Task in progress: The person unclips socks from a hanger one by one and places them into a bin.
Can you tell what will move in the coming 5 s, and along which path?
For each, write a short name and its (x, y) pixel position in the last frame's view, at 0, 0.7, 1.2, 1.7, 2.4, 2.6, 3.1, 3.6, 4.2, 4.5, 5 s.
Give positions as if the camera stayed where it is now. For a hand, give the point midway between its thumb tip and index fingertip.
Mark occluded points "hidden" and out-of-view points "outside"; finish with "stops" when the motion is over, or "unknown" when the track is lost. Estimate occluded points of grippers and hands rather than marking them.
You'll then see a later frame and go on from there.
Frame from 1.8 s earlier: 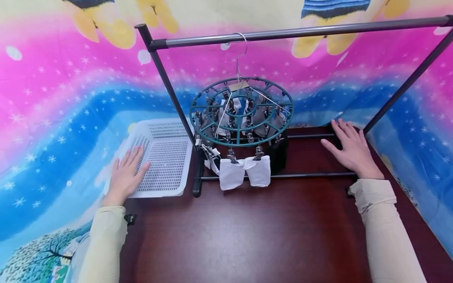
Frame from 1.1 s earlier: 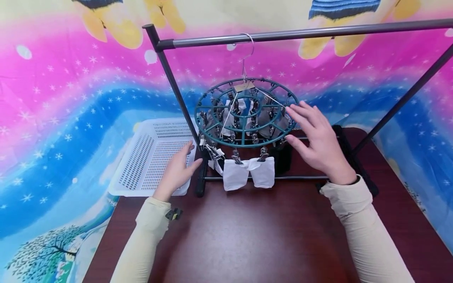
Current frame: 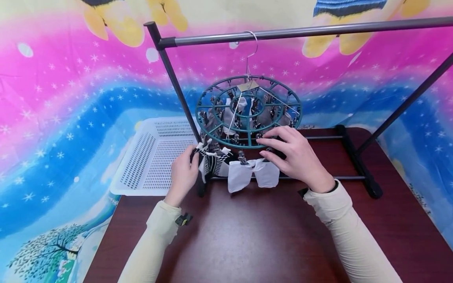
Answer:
black and white checkered sock: (204, 164) (197, 174) (193, 170) (182, 173) stops
left hand: (200, 150) (188, 157) (193, 162) (186, 166) (192, 170) stops
right hand: (262, 148) (272, 146) (277, 144) (265, 140) (199, 167) (201, 155) (200, 139) (198, 135) (197, 140) stops

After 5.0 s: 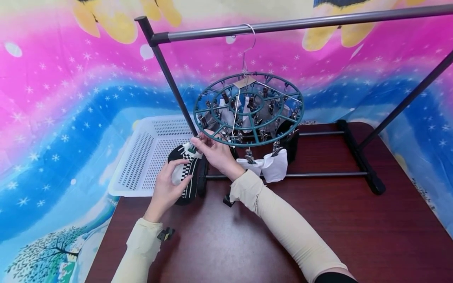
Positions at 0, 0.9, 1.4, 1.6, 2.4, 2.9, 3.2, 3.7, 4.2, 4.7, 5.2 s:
black and white checkered sock: (181, 174) (181, 174) (177, 174) (174, 172) (165, 153) (161, 144) (162, 139) (165, 133) (169, 131) (177, 140) (181, 144)
left hand: (191, 168) (191, 170) (185, 168) (182, 165) (172, 147) (167, 137) (167, 132) (171, 126) (175, 124) (182, 133) (186, 138)

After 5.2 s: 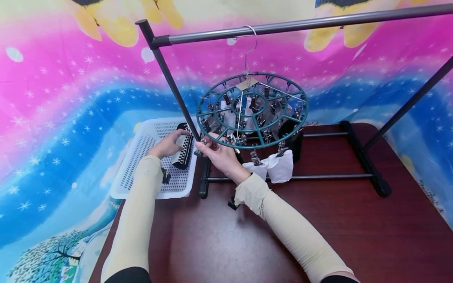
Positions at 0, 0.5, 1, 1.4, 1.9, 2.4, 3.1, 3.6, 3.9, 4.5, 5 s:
black and white checkered sock: (183, 146) (185, 150) (184, 152) stops
left hand: (188, 140) (189, 144) (188, 147) (188, 149) (187, 151) (187, 152) (188, 152) (189, 152) (189, 149) (181, 157) (186, 186)

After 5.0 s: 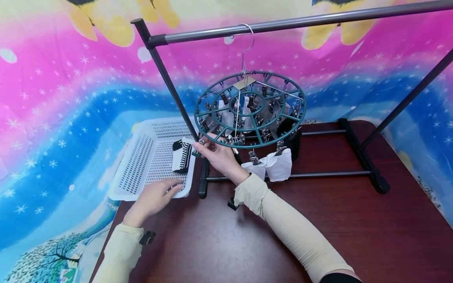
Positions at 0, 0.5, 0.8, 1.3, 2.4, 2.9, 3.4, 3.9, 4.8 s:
black and white checkered sock: hidden (223, 161) (223, 161) (223, 161) (223, 161) (213, 172) (200, 181) (187, 181) (184, 177)
left hand: (185, 186) (179, 191) (179, 191) (178, 191) (207, 161) (214, 175) (200, 183) (186, 182) (183, 181)
right hand: (199, 146) (193, 154) (191, 169) (266, 115) (288, 108) (290, 108) (291, 108) (292, 107) (212, 160)

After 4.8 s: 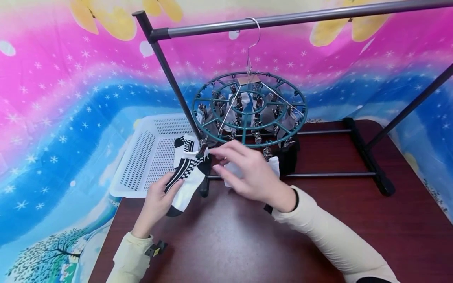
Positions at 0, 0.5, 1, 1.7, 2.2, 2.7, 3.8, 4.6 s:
black and white checkered sock: (187, 181) (187, 180) (190, 179) (190, 180) (188, 181) (168, 176) (152, 142) (157, 136)
left hand: (184, 179) (184, 179) (185, 179) (186, 180) (184, 181) (165, 175) (157, 132) (160, 126)
right hand: (215, 160) (208, 153) (204, 142) (201, 149) stops

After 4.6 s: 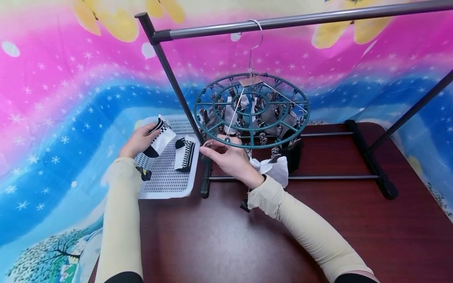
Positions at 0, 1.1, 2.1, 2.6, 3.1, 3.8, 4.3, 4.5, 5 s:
black and white checkered sock: (159, 138) (160, 146) (161, 149) (159, 152) (159, 156) (161, 156) stops
left hand: (162, 127) (158, 135) (155, 141) (150, 145) (152, 148) (157, 151) (164, 155) stops

